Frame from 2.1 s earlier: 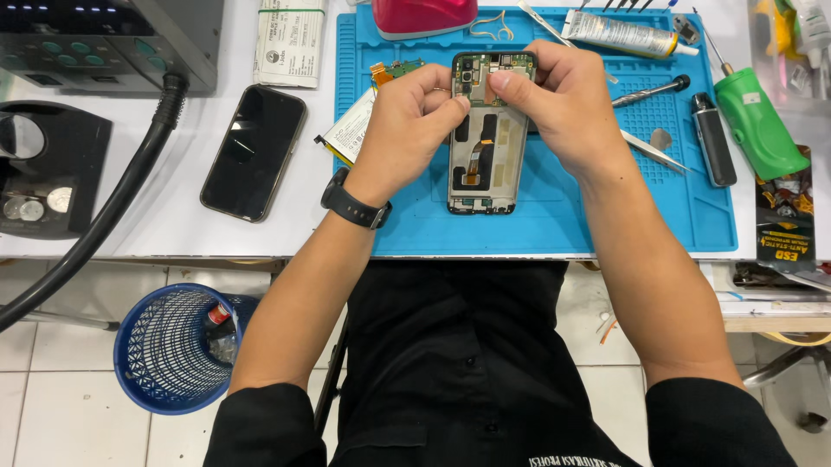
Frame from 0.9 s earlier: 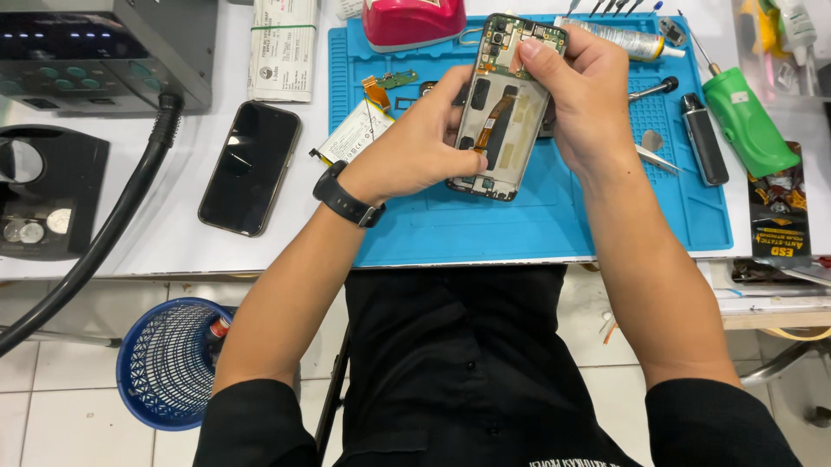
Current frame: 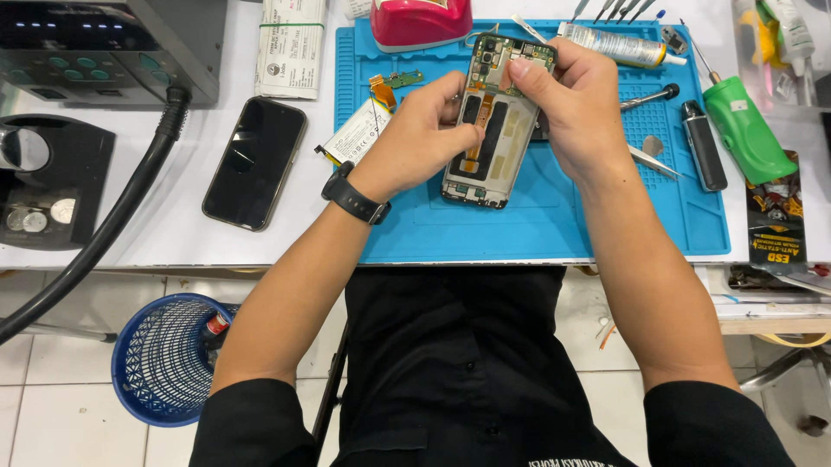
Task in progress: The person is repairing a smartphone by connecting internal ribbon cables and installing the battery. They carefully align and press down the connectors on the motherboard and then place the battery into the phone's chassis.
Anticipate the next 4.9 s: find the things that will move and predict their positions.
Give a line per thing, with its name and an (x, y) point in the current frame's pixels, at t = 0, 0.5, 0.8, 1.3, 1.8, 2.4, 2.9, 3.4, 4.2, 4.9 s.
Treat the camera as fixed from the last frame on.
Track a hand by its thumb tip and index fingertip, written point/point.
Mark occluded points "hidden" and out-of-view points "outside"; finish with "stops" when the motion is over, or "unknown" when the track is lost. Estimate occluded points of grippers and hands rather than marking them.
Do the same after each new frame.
open smartphone chassis: (497, 122) (491, 131) (492, 130) (489, 133) (488, 134) stops
left hand: (481, 130)/(493, 104) (479, 114)/(482, 102) (482, 105)/(486, 93) (476, 98)/(478, 106) (476, 99)/(472, 110) (477, 98)/(478, 104) (477, 98)/(474, 108) (478, 98)/(472, 109) (485, 100)/(470, 111) (489, 103)/(473, 109)
right hand: (513, 63)/(513, 73) (503, 74)/(505, 79) (504, 72)/(506, 75) (498, 77)/(511, 88) (496, 80)/(507, 91) (495, 79)/(506, 91) (496, 79)/(507, 90) (496, 80)/(507, 90) (494, 82)/(509, 95) (495, 80)/(498, 86)

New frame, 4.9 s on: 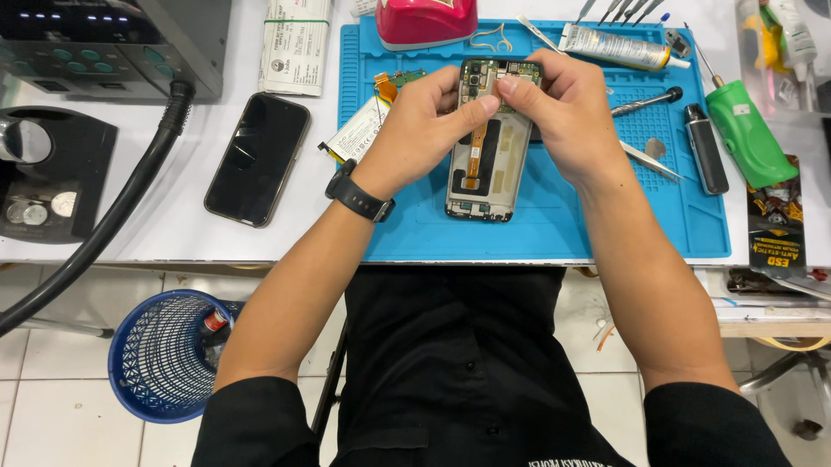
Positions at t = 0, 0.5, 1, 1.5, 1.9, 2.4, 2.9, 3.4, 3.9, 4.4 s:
open smartphone chassis: (492, 140) (504, 128) (501, 134) (494, 144) (491, 151) (438, 107) (377, 93) (340, 90) (325, 88) (333, 92)
small green circuit board with orange ribbon cable: (400, 78) (400, 78) (400, 78) (400, 78) (400, 78) (400, 78) (400, 78) (400, 78) (400, 78) (382, 80)
left hand: (495, 102)/(479, 108) (490, 170)/(506, 112) (492, 158)/(503, 121) (490, 140)/(497, 101) (495, 115)/(475, 113) (433, 53)/(439, 50) (361, 25)/(382, 34) (320, 10)/(323, 59) (286, 6)/(304, 50) (281, 5)/(322, 40)
right hand: (500, 80)/(503, 86) (517, 65)/(520, 77) (512, 72)/(516, 85) (502, 85)/(516, 100) (495, 92)/(508, 109) (565, 34)/(535, 60) (586, 24)/(556, 51) (424, 141)/(413, 134) (420, 88)/(411, 78) (402, 84)/(405, 72)

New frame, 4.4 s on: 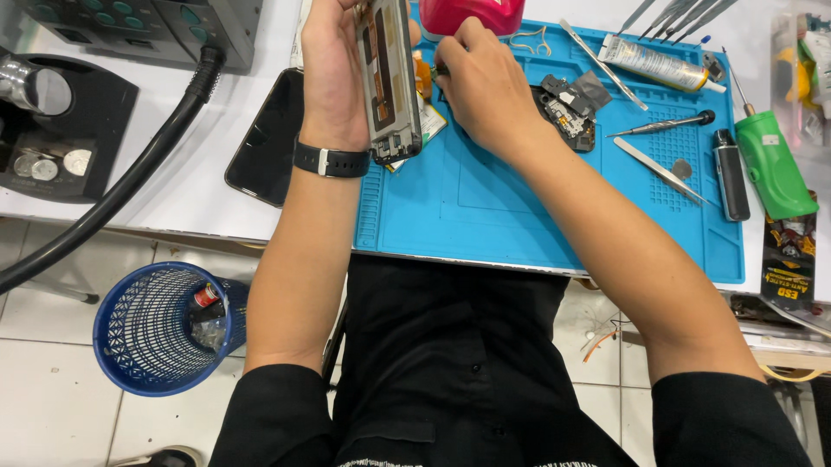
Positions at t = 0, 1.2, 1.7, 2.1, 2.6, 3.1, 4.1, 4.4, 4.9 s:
open smartphone chassis: (387, 75) (452, 78) (448, 55) (429, 23) (463, 15) (502, 51) (500, 104) (502, 111) (507, 117)
small green circuit board with orange ribbon cable: (426, 69) (572, 56) (534, 74) (513, 107) (519, 81) (568, 33) (567, 50) (534, 59) (536, 51)
left hand: outside/(385, 19) (453, 23)/(457, 7) (420, 8)/(417, 7) outside (420, 11)/outside (482, 56)/(459, 11) (489, 57)/(508, 51) (492, 63)/(511, 58) (493, 70)/(512, 65)
right hand: (442, 76)/(448, 64) (578, 52)/(576, 51) (551, 72)/(550, 67) (525, 99)/(530, 102) (535, 72)/(540, 78) (586, 28)/(588, 53) (577, 36)/(586, 60) (553, 56)/(562, 49) (544, 62)/(553, 41)

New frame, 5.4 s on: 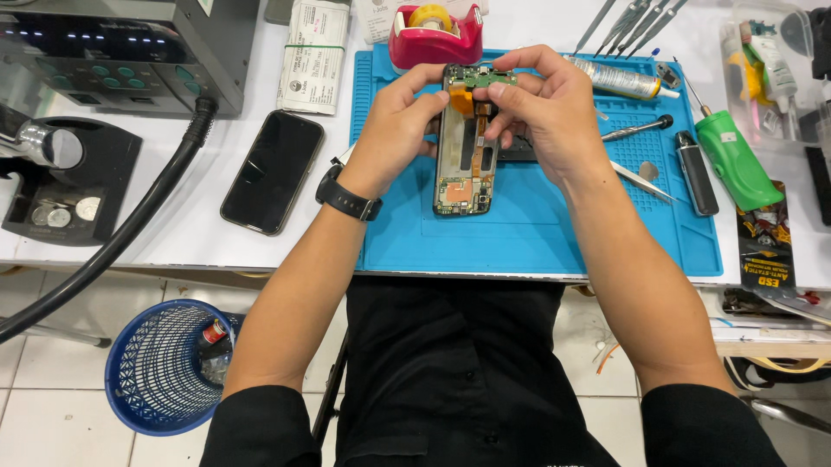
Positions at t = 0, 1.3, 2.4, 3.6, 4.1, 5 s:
open smartphone chassis: (469, 140) (468, 147) (467, 149) (470, 166) (470, 161) (502, 92)
small green circuit board with orange ribbon cable: (478, 82) (473, 88) (468, 93) (466, 106) (471, 98) (541, 39)
left hand: (444, 94)/(463, 80) (451, 84)/(449, 100) (444, 87)/(449, 104) (458, 92)/(466, 115) (452, 89)/(446, 105) (467, 110)/(454, 111)
right hand: (488, 87)/(495, 70) (485, 90)/(487, 75) (496, 86)/(483, 69) (474, 100)/(482, 104) (477, 98)/(482, 112) (571, 38)/(563, 63)

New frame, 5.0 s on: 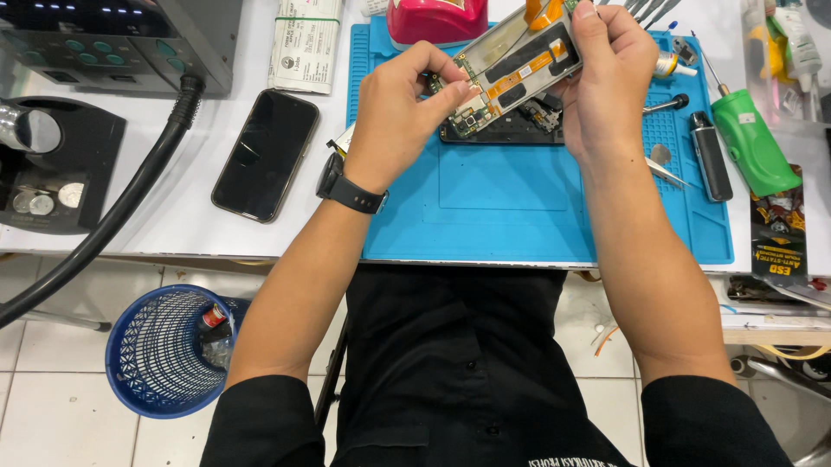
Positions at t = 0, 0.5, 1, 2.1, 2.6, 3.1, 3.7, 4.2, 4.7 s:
open smartphone chassis: (509, 67) (492, 83) (479, 115) (478, 123) (479, 125) (476, 125) (497, 92) (501, 87) (493, 95)
small green circuit board with orange ribbon cable: (553, 8) (531, 15) (499, 47) (487, 56) (486, 56) (487, 57) (532, 21) (536, 16) (524, 24)
left hand: (472, 88)/(456, 89) (425, 36)/(429, 48) (442, 76)/(452, 53) (471, 81)/(454, 77) (468, 77)/(459, 80) (461, 74)/(454, 88) (474, 107)/(459, 84) (467, 106)/(461, 99) (448, 76)/(448, 78)
right hand: (586, 7)/(576, 35) (546, 26)/(542, 49) (510, 48)/(513, 68) (497, 58)/(504, 74) (497, 59)/(507, 78) (497, 62)/(511, 80) (548, 24)/(550, 54) (554, 19)/(554, 50) (541, 26)/(542, 54)

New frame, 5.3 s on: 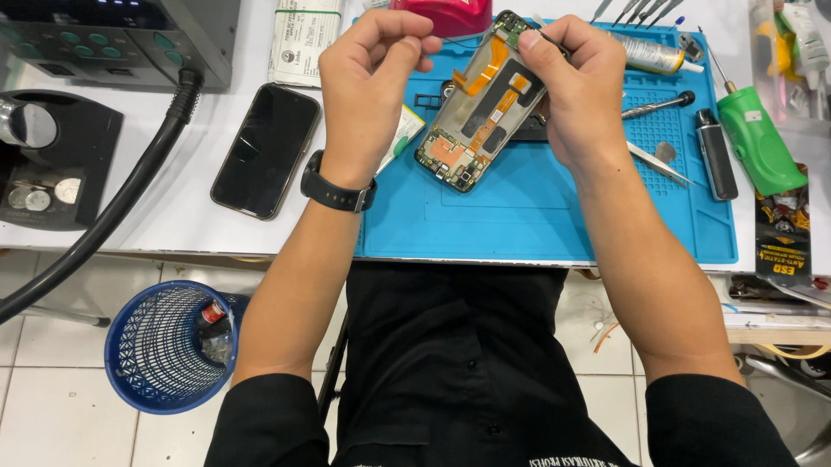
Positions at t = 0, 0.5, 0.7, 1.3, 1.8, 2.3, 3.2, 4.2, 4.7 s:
open smartphone chassis: (486, 102) (494, 99) (487, 108) (481, 142) (484, 142) (491, 132) (514, 105) (532, 89) (528, 89)
small green circuit board with orange ribbon cable: (512, 31) (521, 28) (508, 36) (482, 71) (484, 71) (497, 60) (533, 24) (555, 10) (554, 10)
left hand: (411, 41)/(429, 30) (430, 56)/(434, 63) (431, 48)/(445, 41) (459, 70)/(461, 70) (462, 75)/(464, 67) (470, 85)/(477, 74) (477, 102)/(486, 95) (480, 113)/(486, 105) (478, 114)/(479, 110)
right hand: (525, 36)/(533, 61) (531, 32)/(541, 58) (520, 42)/(529, 66) (490, 71)/(502, 87) (494, 68)/(503, 85) (508, 56)/(516, 77) (548, 23)/(549, 45) (576, 9)/(575, 28) (572, 8)/(571, 26)

